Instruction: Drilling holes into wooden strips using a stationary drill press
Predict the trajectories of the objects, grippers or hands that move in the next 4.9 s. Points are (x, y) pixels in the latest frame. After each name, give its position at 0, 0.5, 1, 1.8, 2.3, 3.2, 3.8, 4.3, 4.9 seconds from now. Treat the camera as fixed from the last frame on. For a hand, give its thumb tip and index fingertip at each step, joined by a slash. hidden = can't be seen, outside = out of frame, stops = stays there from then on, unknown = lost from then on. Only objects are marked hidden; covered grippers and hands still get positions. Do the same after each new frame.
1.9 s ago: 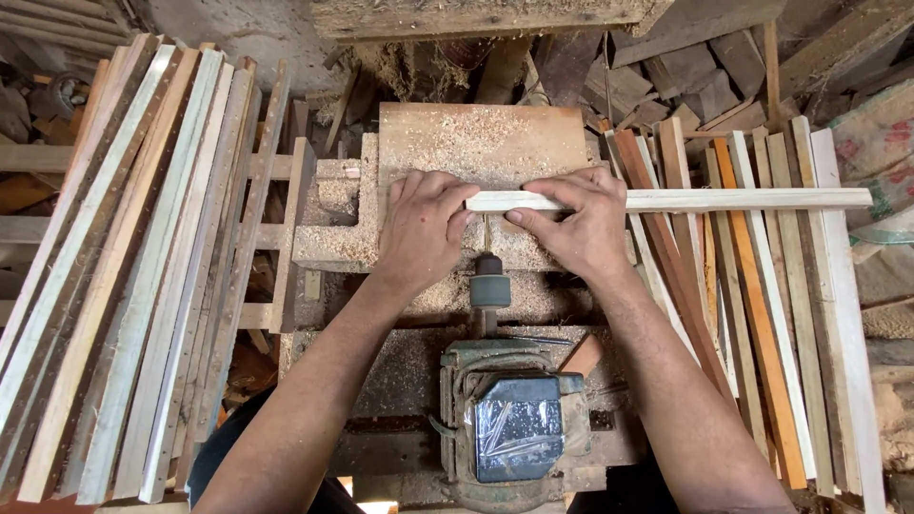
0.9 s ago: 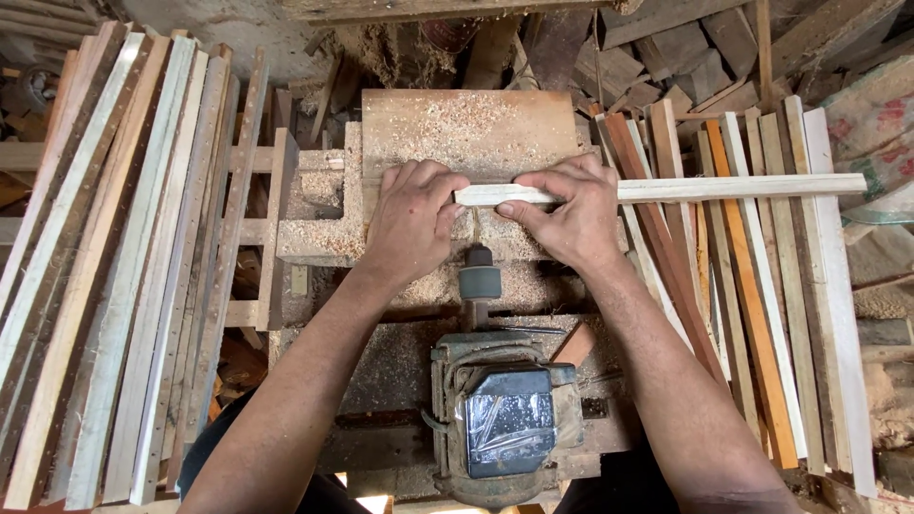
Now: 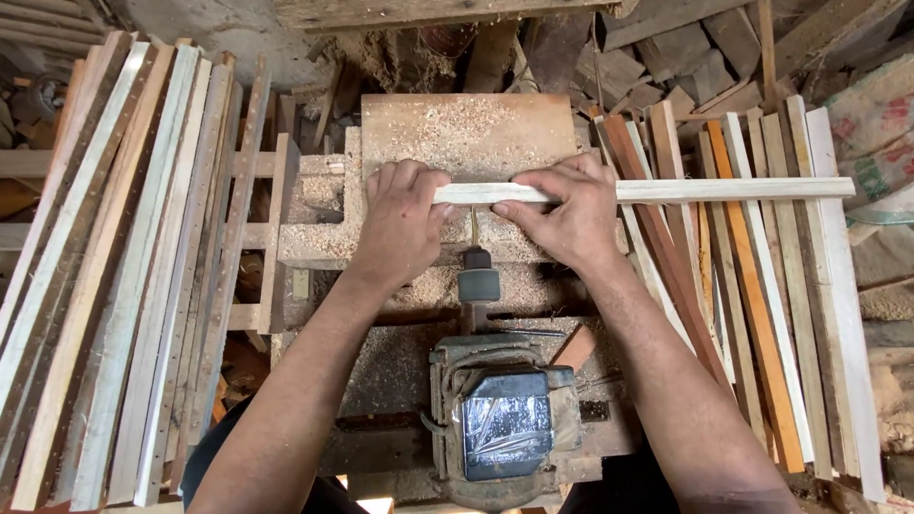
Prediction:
pale wooden strip: (643, 190) (642, 194) (630, 188) (625, 192) (625, 192) (615, 193) (613, 193) (611, 195) (616, 189)
left hand: (445, 201)/(446, 188) (448, 205)/(447, 193) (436, 198)/(439, 185) (434, 202)/(437, 188) (435, 203)/(438, 189) (419, 202)/(420, 183) (420, 204)/(418, 184) (414, 203)/(417, 188) (421, 200)/(428, 187)

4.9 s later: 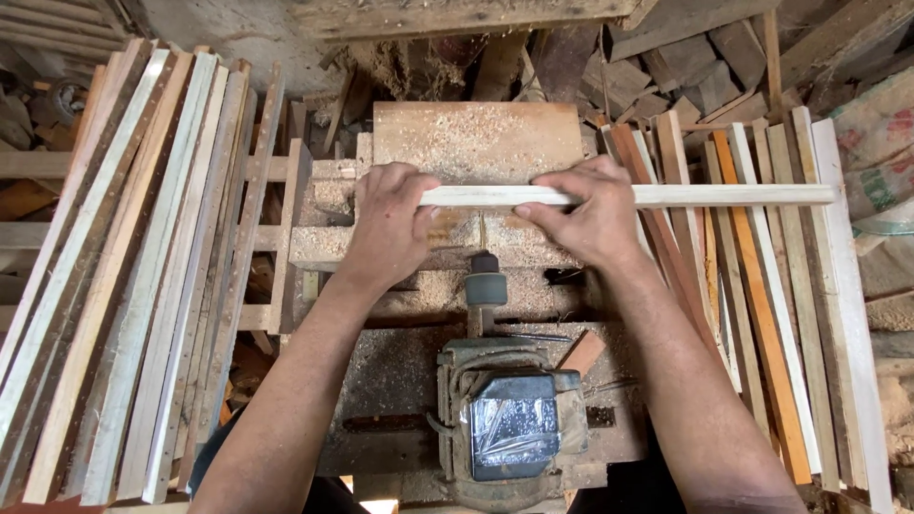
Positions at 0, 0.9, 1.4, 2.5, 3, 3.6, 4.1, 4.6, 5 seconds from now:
pale wooden strip: (624, 196) (634, 198) (615, 197) (604, 200) (595, 197) (591, 203) (569, 197) (568, 203) (550, 198)
left hand: (431, 204)/(438, 191) (444, 210)/(451, 193) (431, 208)/(439, 191) (449, 206)/(455, 189) stops
right hand: (525, 208)/(539, 189) (530, 212)/(548, 194) (528, 210)/(544, 185) (521, 208)/(537, 190) (504, 209)/(522, 191) (505, 215)/(522, 195) (511, 214)/(528, 191) stops

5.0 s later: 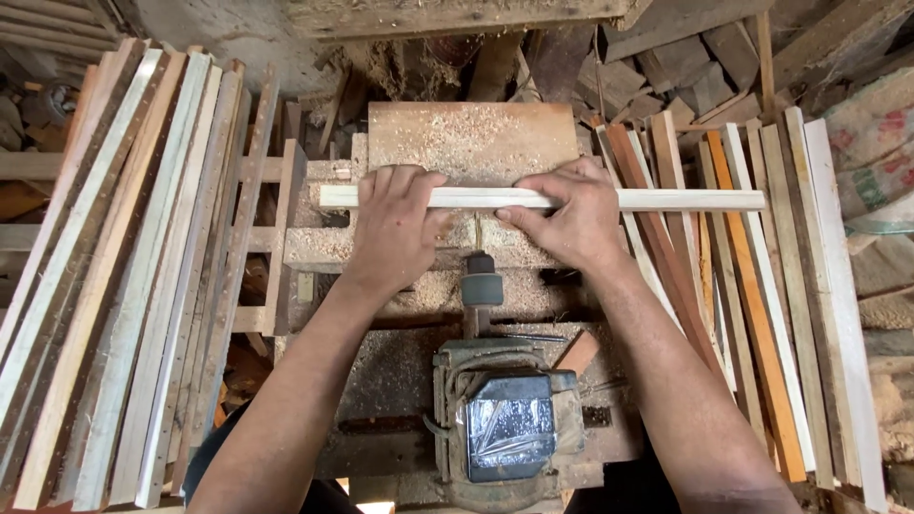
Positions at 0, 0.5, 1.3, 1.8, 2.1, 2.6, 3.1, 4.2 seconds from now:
pale wooden strip: (543, 198) (541, 199) (519, 198) (519, 204) (519, 205) (499, 199) (497, 203) (476, 201)

